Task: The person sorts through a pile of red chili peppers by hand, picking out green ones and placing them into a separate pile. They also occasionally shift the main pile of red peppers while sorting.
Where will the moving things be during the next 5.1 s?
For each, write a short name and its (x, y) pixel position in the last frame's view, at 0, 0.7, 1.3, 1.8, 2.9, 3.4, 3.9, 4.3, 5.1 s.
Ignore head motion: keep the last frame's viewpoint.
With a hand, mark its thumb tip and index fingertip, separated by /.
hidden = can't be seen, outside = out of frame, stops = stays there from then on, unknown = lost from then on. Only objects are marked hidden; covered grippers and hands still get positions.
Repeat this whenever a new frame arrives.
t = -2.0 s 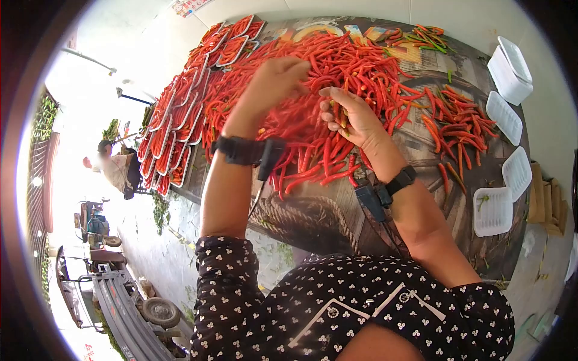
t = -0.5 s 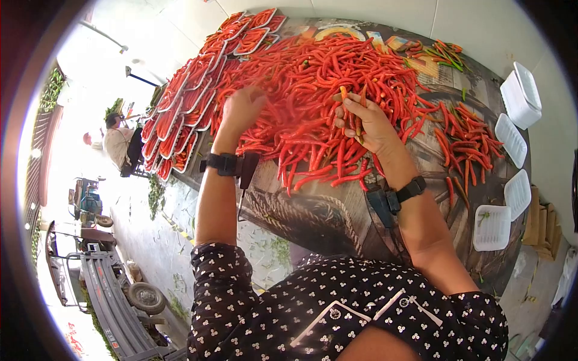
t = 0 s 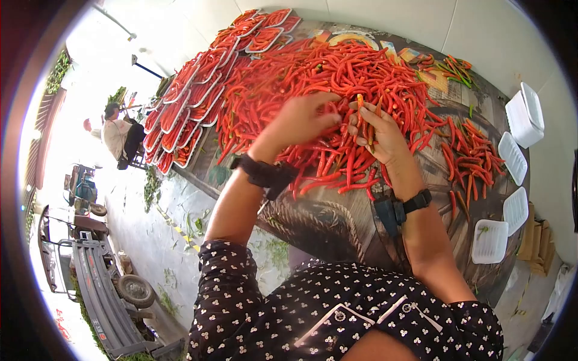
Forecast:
bunch of orange-green chili peppers: (365, 121) (366, 120) (369, 121) (368, 119) (368, 117) (373, 116) (377, 112) (479, 118) hidden
left hand: (331, 117)/(331, 99) (272, 85)/(276, 78) (359, 88)/(361, 90) (314, 62)/(315, 54) (347, 73)/(347, 78) (315, 63)/(317, 56) (308, 104)/(312, 100) (315, 69)/(318, 67) (314, 97)/(311, 91)
right hand: (363, 109)/(352, 106) (362, 108)/(352, 107) (365, 104)/(360, 105) (361, 105)/(357, 103) (372, 100)/(361, 98) (370, 103)/(362, 97) (373, 100)/(366, 94) (469, 121)/(479, 118) (355, 117)/(350, 119)

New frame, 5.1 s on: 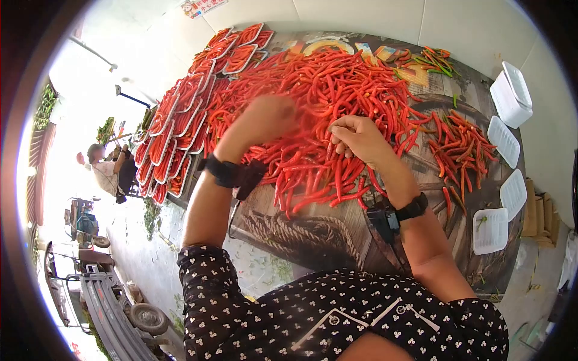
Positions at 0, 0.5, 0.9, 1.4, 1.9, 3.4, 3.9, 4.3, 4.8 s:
left hand: (292, 115)/(289, 109) (286, 127)/(282, 123) (308, 100)/(290, 101) (318, 101)/(313, 101) (319, 101)/(315, 100) (340, 91)/(344, 89) (344, 64)/(339, 63) (354, 67)/(351, 70) (329, 68)/(324, 65)
right hand: (336, 130)/(332, 131) (345, 117)/(338, 122) (351, 109)/(339, 119) (374, 100)/(353, 109) (367, 101)/(348, 109) (369, 103)/(365, 107) (373, 101)/(365, 107) (377, 99)/(363, 104) (370, 103)/(362, 103)

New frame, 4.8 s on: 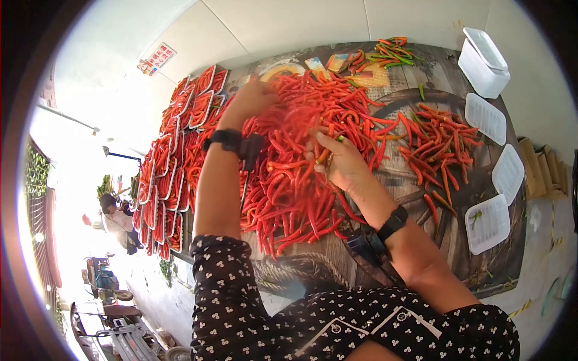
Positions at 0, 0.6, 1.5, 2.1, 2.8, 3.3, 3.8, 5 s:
left hand: (277, 102)/(273, 99) (283, 107)/(281, 104) (283, 111)/(282, 104) (274, 128)/(274, 125) (261, 126)/(253, 124) (232, 122)/(232, 118) (260, 120)/(246, 120) (248, 122)/(242, 126)

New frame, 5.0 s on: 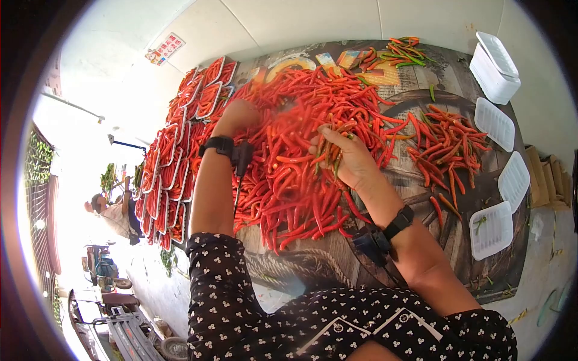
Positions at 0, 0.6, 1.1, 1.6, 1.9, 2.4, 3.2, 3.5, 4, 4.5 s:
left hand: (256, 115)/(250, 118) (321, 95)/(316, 94) (285, 108)/(291, 96) (269, 191)/(264, 146) (296, 175)/(298, 132) (272, 92)/(272, 89) (277, 92)/(268, 85) (293, 92)/(281, 93) (310, 86)/(305, 85) (313, 72)/(297, 72)

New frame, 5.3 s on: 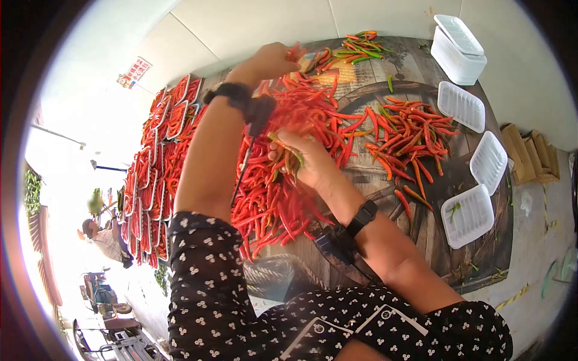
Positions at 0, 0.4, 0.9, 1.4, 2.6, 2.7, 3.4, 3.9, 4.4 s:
large pile of red chili peppers: (275, 158) (275, 158) (275, 158) (275, 158) (228, 155) (226, 156) (237, 148) stops
bunch of red-green chili peppers: (288, 157) (283, 161) (293, 168) (382, 82) hidden hidden hidden hidden hidden
small bunch of green and orange chili peppers: hidden hidden hidden hidden hidden hidden hidden (240, 209) (251, 196)
left hand: (296, 72)/(288, 69) (266, 137)/(254, 137) (283, 157)/(282, 149) (197, 210)/(188, 195) (263, 191)/(248, 162) (252, 187)/(238, 161) (191, 214)/(188, 210) (223, 203)/(225, 196) (188, 175)/(188, 162)
right hand: (284, 133)/(276, 136) (285, 129)/(270, 136) (280, 149)/(281, 148) (378, 100)/(385, 89) (287, 122)/(262, 100) (284, 115)/(264, 94) (293, 191)/(289, 181) (221, 192)/(225, 199) (239, 183)/(236, 192)

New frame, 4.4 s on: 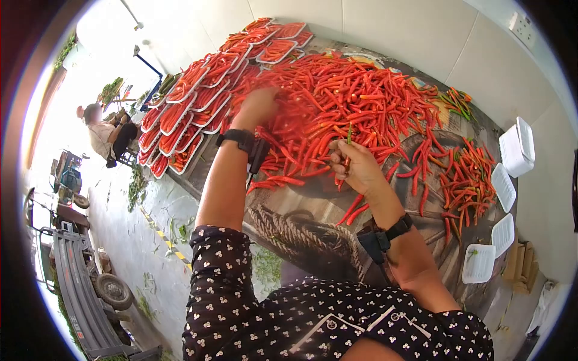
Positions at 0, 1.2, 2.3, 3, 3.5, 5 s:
left hand: (274, 103)/(279, 92) (307, 112)/(305, 111) (319, 128)/(312, 124) (341, 121)/(335, 122) (329, 122)/(320, 121) (313, 118)/(313, 113)
right hand: (343, 141)/(334, 147) (348, 139)/(344, 147) (350, 139)/(340, 136) (358, 134)/(344, 136) (346, 143)/(342, 129) (357, 134)/(348, 139)

